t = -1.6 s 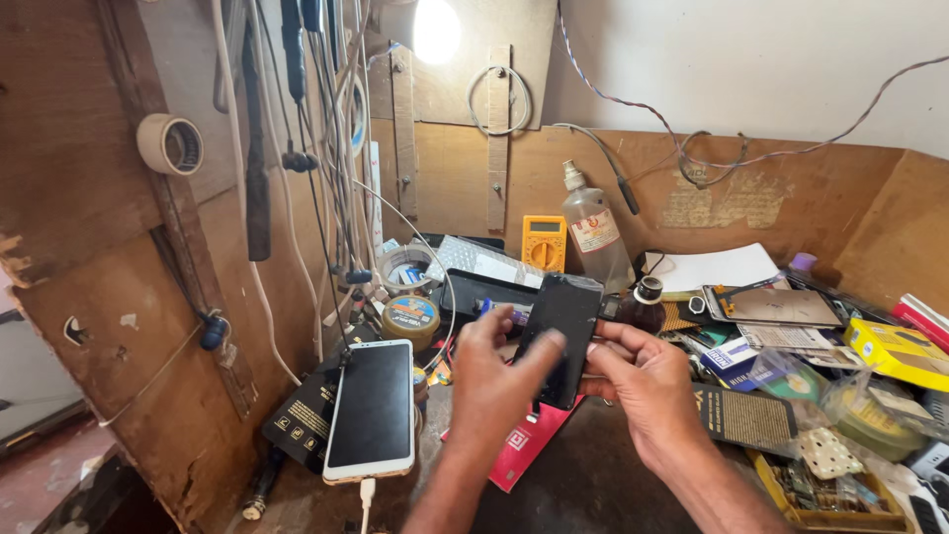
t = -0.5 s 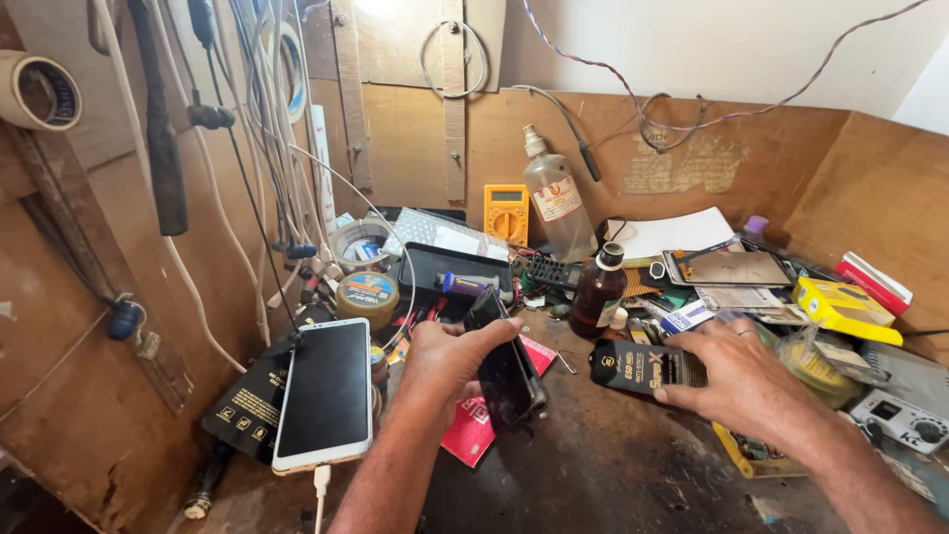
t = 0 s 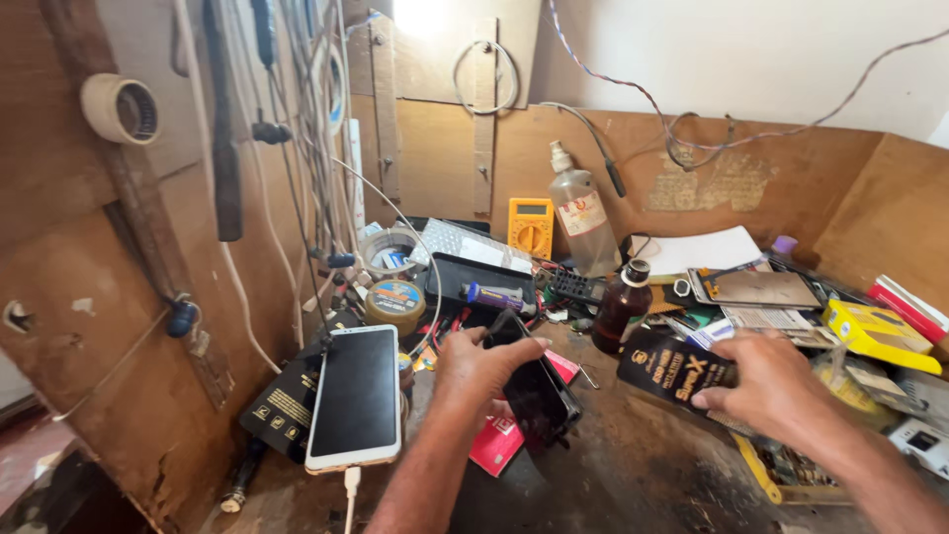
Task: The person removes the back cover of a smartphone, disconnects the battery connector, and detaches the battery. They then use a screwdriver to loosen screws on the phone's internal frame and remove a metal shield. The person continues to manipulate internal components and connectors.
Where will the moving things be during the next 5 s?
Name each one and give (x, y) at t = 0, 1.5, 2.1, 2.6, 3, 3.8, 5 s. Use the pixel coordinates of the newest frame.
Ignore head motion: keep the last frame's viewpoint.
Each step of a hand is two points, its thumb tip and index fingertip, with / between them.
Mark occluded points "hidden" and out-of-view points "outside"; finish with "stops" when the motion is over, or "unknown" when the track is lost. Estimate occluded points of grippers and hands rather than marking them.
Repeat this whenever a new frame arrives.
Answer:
black smartphone with loose screen: (532, 383) (535, 378) (535, 380) (534, 380) (534, 381) (534, 383) (556, 366)
black and gold Super X screen protector card: (678, 372) (533, 244) (523, 241) (514, 239) (513, 240) (495, 241) (680, 349)
left hand: (541, 344)/(516, 344) (543, 349)/(512, 345) (546, 353)/(513, 345) (546, 360)/(514, 348) (547, 365)/(506, 355) (550, 364)/(510, 362) (550, 414)/(552, 326)
right hand: (690, 405)/(709, 349) (531, 314)/(537, 306) (520, 310)/(521, 300) (515, 305)/(520, 294) (519, 306)/(525, 298) (514, 303)/(520, 294) (606, 381)/(609, 379)

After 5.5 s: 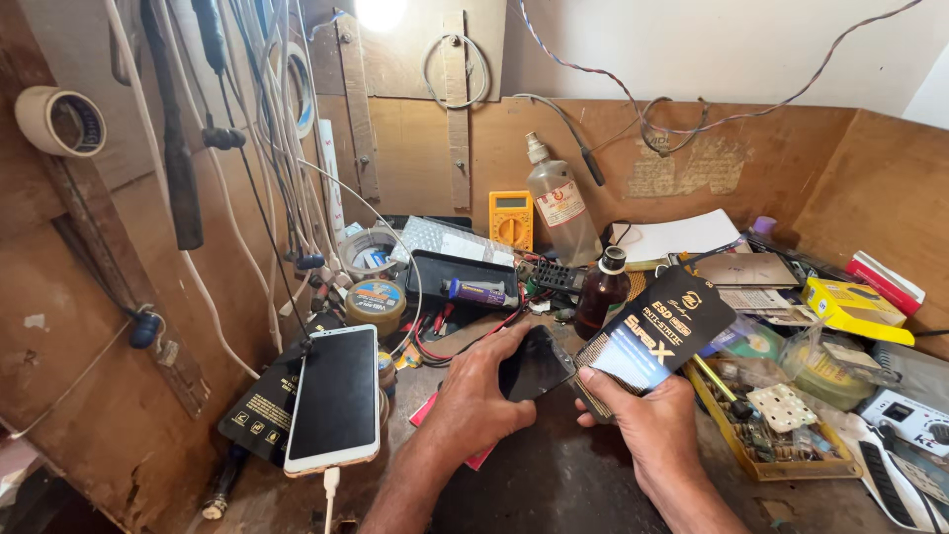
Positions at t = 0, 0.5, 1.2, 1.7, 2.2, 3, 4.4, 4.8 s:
black smartphone with loose screen: (531, 366) (530, 370) (524, 386) stops
black and gold Super X screen protector card: (652, 335) (649, 329) (605, 328) (601, 325) (616, 336) (603, 320) (567, 303) (580, 303)
left hand: (530, 406)/(519, 324) (530, 409)/(529, 325) (514, 428)/(524, 349) (514, 427)/(525, 352) (511, 427)/(521, 351) (513, 429)/(523, 353) (514, 432)/(521, 356) (517, 431)/(521, 341)
right hand: (587, 372)/(589, 367) (586, 373)/(588, 366) (577, 381)/(581, 378) (578, 375)/(579, 372) (573, 391)/(580, 377) (570, 378)/(572, 374) (558, 358)/(563, 357) (559, 358)/(563, 358)

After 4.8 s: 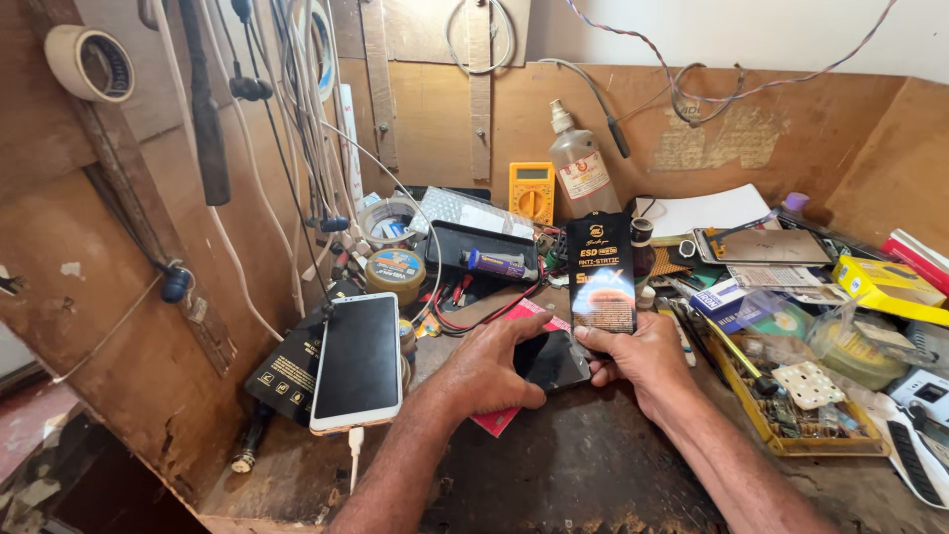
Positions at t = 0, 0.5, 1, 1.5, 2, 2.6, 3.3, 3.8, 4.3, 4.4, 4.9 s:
black smartphone with loose screen: (544, 362) (544, 362) (543, 363) (542, 360) (551, 354) (558, 346) (528, 337) (522, 334) (514, 334) stops
black and gold Super X screen protector card: (602, 277) (596, 275) (588, 275) (583, 270) (615, 265) (650, 250) (591, 341) stops
left hand: (536, 402)/(542, 314) (536, 401)/(542, 313) (536, 403)/(540, 311) (534, 399)/(539, 310) (537, 400)/(544, 308) (537, 390)/(566, 301) (545, 310)/(516, 277) (530, 306)/(493, 268) (524, 308)/(491, 270) (520, 311)/(489, 271) (518, 302)/(494, 273)
right hand: (580, 331)/(583, 332) (576, 328)/(582, 329) (572, 326)/(578, 329) (569, 323)/(574, 328) (586, 317)/(588, 325) (622, 282)/(618, 290) (604, 333)/(649, 325) (536, 323)/(550, 316) (538, 321)/(548, 319) (542, 322)/(552, 322) (535, 332)/(545, 336)

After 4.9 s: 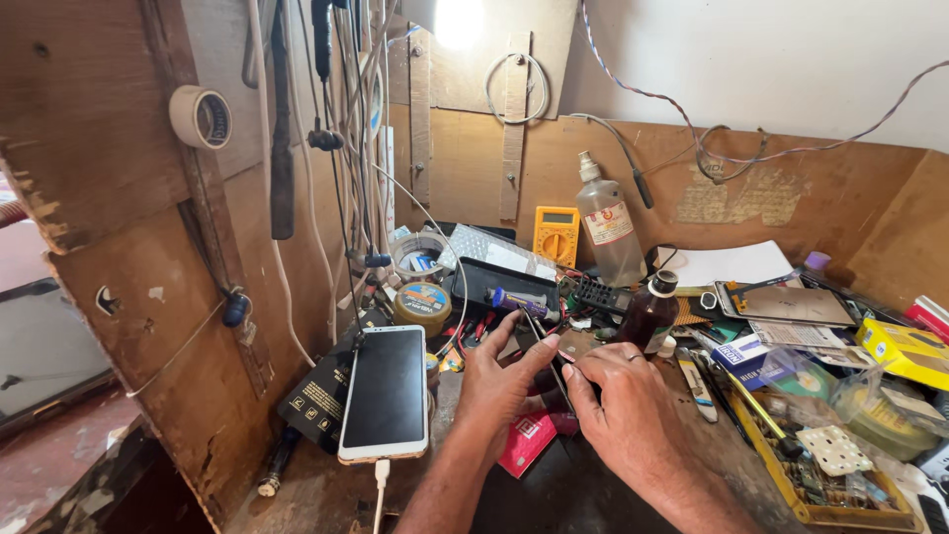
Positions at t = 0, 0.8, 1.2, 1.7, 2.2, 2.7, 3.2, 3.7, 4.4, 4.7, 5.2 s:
black smartphone with loose screen: (544, 378) (555, 373) (559, 373) (557, 374) (560, 375) (575, 383) stops
black and gold Super X screen protector card: (621, 386) (621, 386) (600, 237) (600, 234) (555, 242) (543, 234) (539, 236) (563, 242) (548, 240) (551, 248) (546, 250)
left hand: (553, 343)/(527, 312) (548, 343)/(519, 308) (552, 339)/(504, 321) (560, 341)/(554, 340) (562, 340)/(552, 336) (572, 348)/(559, 343) (575, 350)/(568, 344) (579, 355)/(567, 340) (576, 352)/(568, 347) (579, 348)/(571, 345) (577, 355)/(568, 347)
right hand: (568, 374)/(577, 378) (606, 351)/(610, 331) (616, 277)/(613, 266) (567, 298)/(567, 287) (544, 303)/(558, 294) (546, 300)/(565, 292) (544, 300)/(564, 290) (547, 297)/(557, 286) (558, 307)/(584, 292) (561, 314)/(580, 301) (554, 312)/(574, 299)

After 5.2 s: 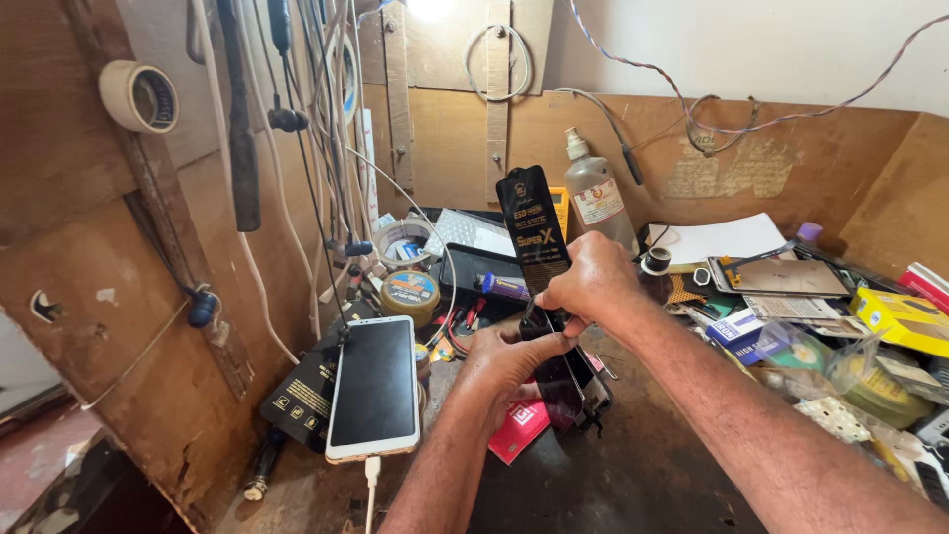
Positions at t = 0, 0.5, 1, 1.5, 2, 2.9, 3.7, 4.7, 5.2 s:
black smartphone with loose screen: (564, 372) (565, 371) (564, 370) (563, 361) (564, 350) (565, 350) (561, 351) (562, 341) (564, 342)
black and gold Super X screen protector card: (534, 236) (550, 236) (556, 235) (554, 230) (559, 231) (537, 226) (519, 228) (539, 227) (543, 224)
left hand: (567, 342)/(559, 334) (563, 343)/(556, 336) (562, 342)/(553, 334) (569, 332)/(559, 322) (568, 320)/(545, 314) (572, 318)/(542, 318) (570, 321)/(548, 317) (552, 323)/(547, 318) (550, 322)/(549, 317)
right hand: (543, 299)/(564, 285) (542, 298)/(564, 284) (541, 296)/(557, 284) (562, 289)/(583, 270) (559, 288)/(578, 263) (547, 273)/(567, 260) (548, 275)/(562, 275) (567, 274)/(573, 276) (570, 272)/(577, 277)

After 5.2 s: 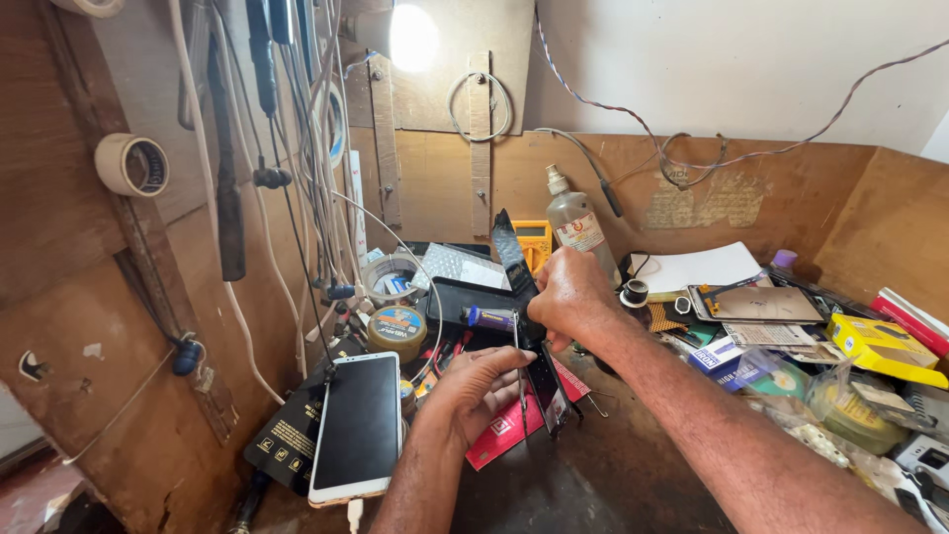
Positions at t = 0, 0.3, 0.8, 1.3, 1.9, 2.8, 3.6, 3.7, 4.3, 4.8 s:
black and gold Super X screen protector card: (515, 264) (518, 258) (519, 261) (514, 269) (509, 271) (514, 271) (558, 272) (601, 273) (613, 361) (579, 404)
left hand: (526, 357)/(526, 352) (528, 356)/(524, 351) (534, 357)/(529, 351) (539, 360)/(528, 350) (541, 361)/(537, 354) (547, 364)/(542, 358) (544, 359)/(539, 352) (538, 357)/(534, 348) (486, 338)/(531, 333) (484, 343)/(529, 334)
right hand: (542, 308)/(549, 314) (545, 306)/(552, 312) (544, 306)/(551, 312) (543, 301)/(544, 304) (542, 301)/(542, 300) (547, 296)/(544, 296) (568, 302)/(585, 302) (601, 311)/(633, 324) (605, 398)/(620, 422) (593, 369)/(615, 383)

